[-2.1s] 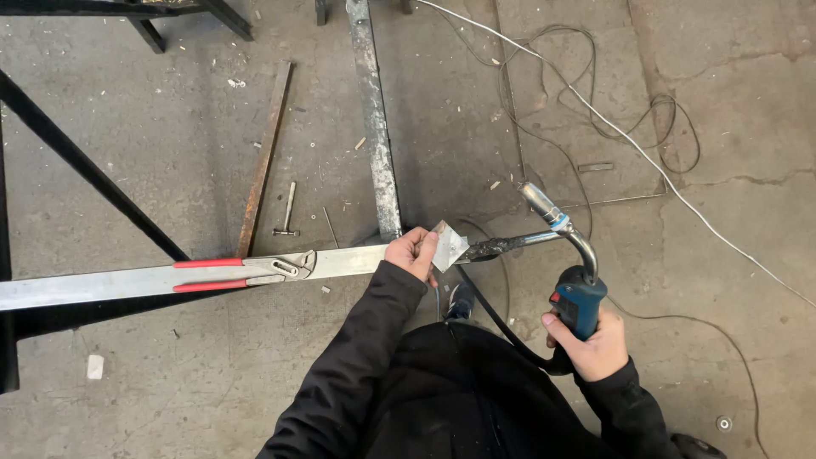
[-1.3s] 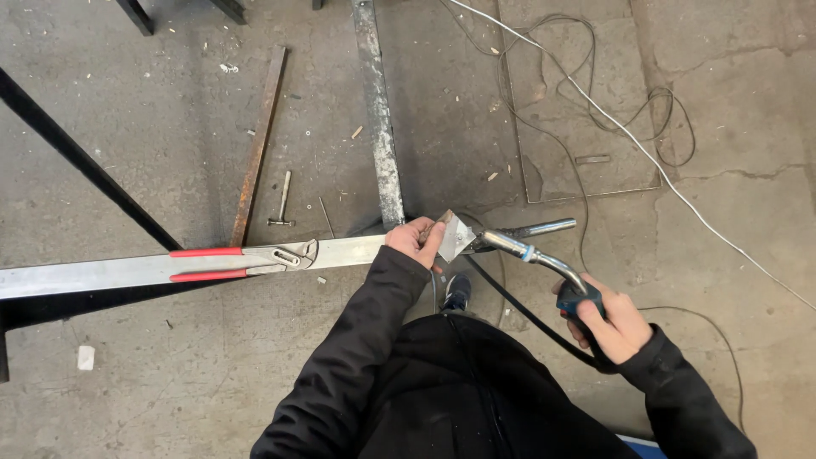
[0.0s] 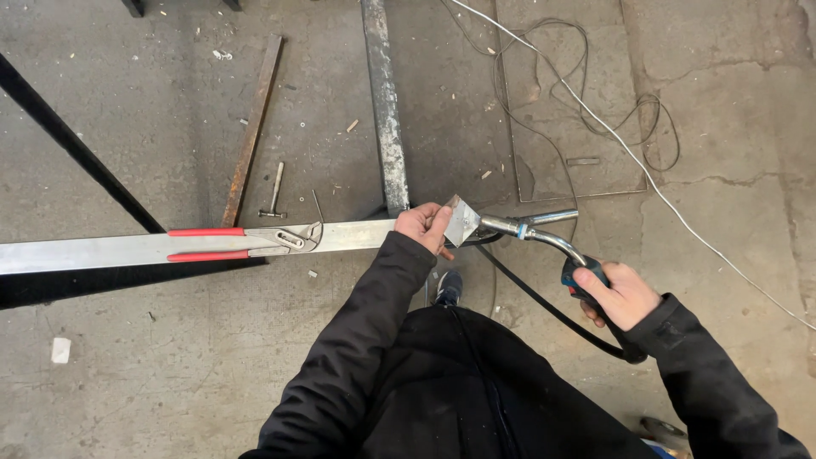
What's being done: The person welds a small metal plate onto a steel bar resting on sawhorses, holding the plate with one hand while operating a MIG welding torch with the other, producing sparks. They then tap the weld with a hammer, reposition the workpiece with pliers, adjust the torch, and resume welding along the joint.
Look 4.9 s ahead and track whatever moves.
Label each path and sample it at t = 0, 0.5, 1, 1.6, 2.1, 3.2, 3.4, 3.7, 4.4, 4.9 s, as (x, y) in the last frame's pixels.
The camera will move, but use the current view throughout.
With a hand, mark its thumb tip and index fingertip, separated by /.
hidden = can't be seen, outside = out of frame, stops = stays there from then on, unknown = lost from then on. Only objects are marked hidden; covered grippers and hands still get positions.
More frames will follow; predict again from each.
MIG welding torch with blue handle: (580, 270) (580, 266) (582, 256) (589, 249) (590, 253) (586, 259) (585, 259) (586, 261) (585, 268) (588, 269)
right hand: (576, 269)/(586, 302) (572, 267)/(583, 299) (570, 255)/(584, 285) (579, 254)/(594, 282) (576, 261)/(594, 287) (567, 268)/(592, 295) (567, 267)/(591, 294) (566, 270)/(585, 285) (569, 278)/(587, 304) (574, 279)/(590, 306)

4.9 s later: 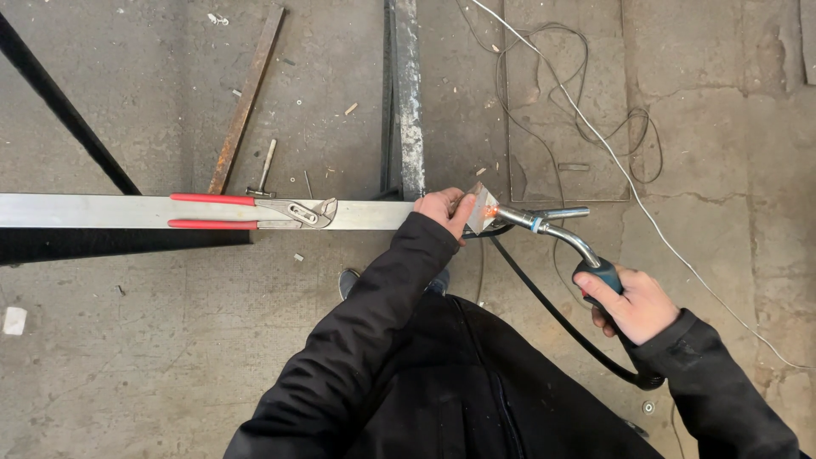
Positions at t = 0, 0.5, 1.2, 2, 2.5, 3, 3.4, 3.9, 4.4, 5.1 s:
left hand: (469, 201)/(469, 207) (471, 201)/(470, 209) (470, 200)/(470, 207) (468, 199)/(464, 203) (468, 198)/(466, 204) (467, 198)/(467, 205) (469, 198)/(468, 207) (470, 198)/(470, 207) (470, 199)/(469, 207) (450, 254)/(451, 219)
right hand: (582, 279)/(594, 306) (575, 277)/(590, 305) (575, 275)/(593, 302) (569, 276)/(574, 280) (581, 274)/(595, 306) (575, 276)/(584, 300) (575, 275)/(589, 300) (575, 274)/(585, 292) (573, 275)/(586, 289) (566, 274)/(588, 263)

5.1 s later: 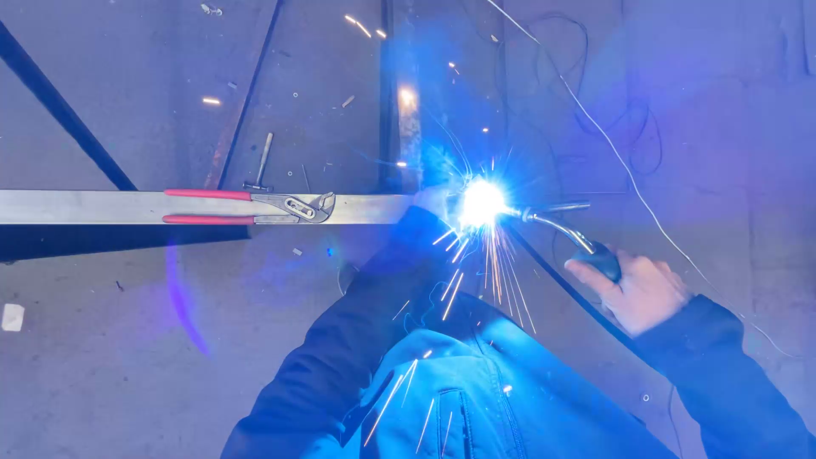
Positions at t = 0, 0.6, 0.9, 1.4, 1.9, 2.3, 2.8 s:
MIG welding torch with blue handle: (598, 259) (610, 260) (606, 263) (609, 268) (619, 277) (636, 297) (685, 279)
small square metal plate: (481, 201) (487, 201) (486, 202) (489, 203) (482, 206) (494, 188) (494, 188)
left hand: (458, 252)/(459, 217) (474, 194)/(473, 203) (476, 195)/(474, 204) (475, 195)/(473, 205) (464, 187)/(465, 199) (430, 185)/(435, 192) (403, 248)/(403, 240)
right hand: (576, 270)/(598, 260) (591, 264)/(604, 294) (591, 269)/(601, 298) (591, 276)/(598, 296) (603, 278)/(605, 302) (625, 295)/(612, 303) (687, 269)/(655, 275)

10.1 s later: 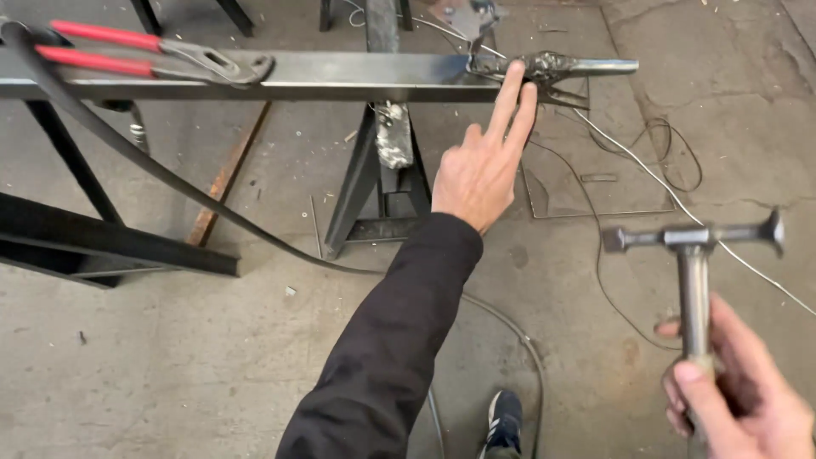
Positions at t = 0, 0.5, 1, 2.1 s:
small metal hammer: (694, 300) hidden hidden (606, 23)
left hand: (487, 152)/(523, 86) (491, 103)/(516, 29) (500, 114)/(518, 34) (429, 43)/(410, 15)

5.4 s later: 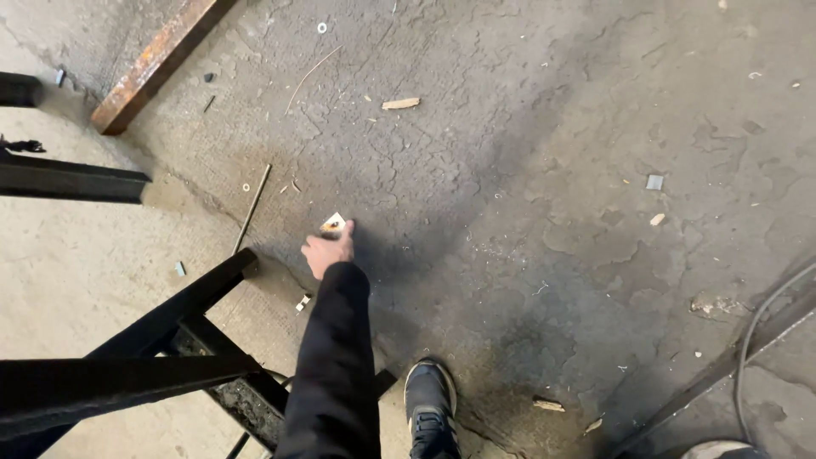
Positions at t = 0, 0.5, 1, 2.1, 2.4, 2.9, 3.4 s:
small square metal plate: (334, 226) (336, 224) outside hidden outside hidden hidden
left hand: (355, 223)/(317, 240) (346, 229)/(329, 225) outside/(396, 453) unknown

